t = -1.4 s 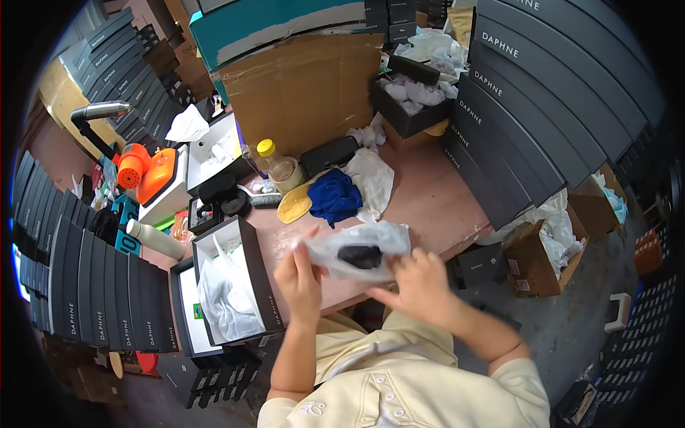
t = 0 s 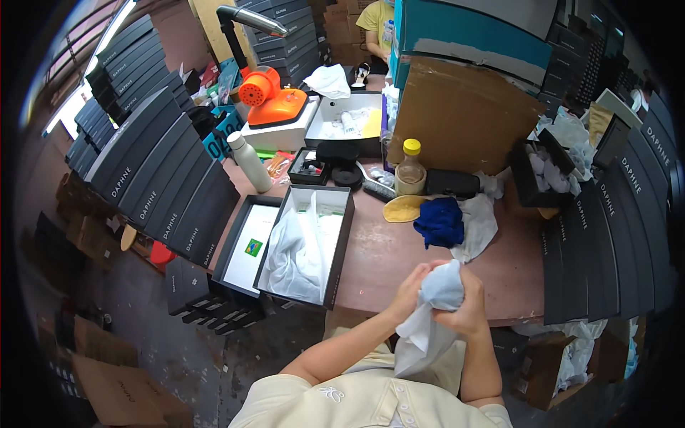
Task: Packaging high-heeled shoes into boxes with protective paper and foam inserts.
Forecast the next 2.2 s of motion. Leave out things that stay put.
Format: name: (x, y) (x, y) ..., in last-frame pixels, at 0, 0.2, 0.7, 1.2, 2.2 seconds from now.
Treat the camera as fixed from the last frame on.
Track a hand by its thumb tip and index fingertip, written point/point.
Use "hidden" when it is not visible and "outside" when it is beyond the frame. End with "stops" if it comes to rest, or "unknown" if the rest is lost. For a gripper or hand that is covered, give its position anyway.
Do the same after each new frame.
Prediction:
black shoe in white protective bag: (432, 310) (388, 243) (319, 250) (324, 250) hidden
gray DAPHNE shoebox lid with white interior: (249, 245) (249, 245) (249, 245) (253, 242) (349, 261)
left hand: (426, 268)/(439, 266) (357, 220)/(352, 215) (303, 246)/(297, 222) (265, 285)/(261, 283) (314, 248)/(315, 243)
right hand: (435, 308)/(438, 275) (420, 200)/(421, 177) (311, 212)/(316, 207) (326, 310)/(332, 304) (375, 242)/(396, 231)

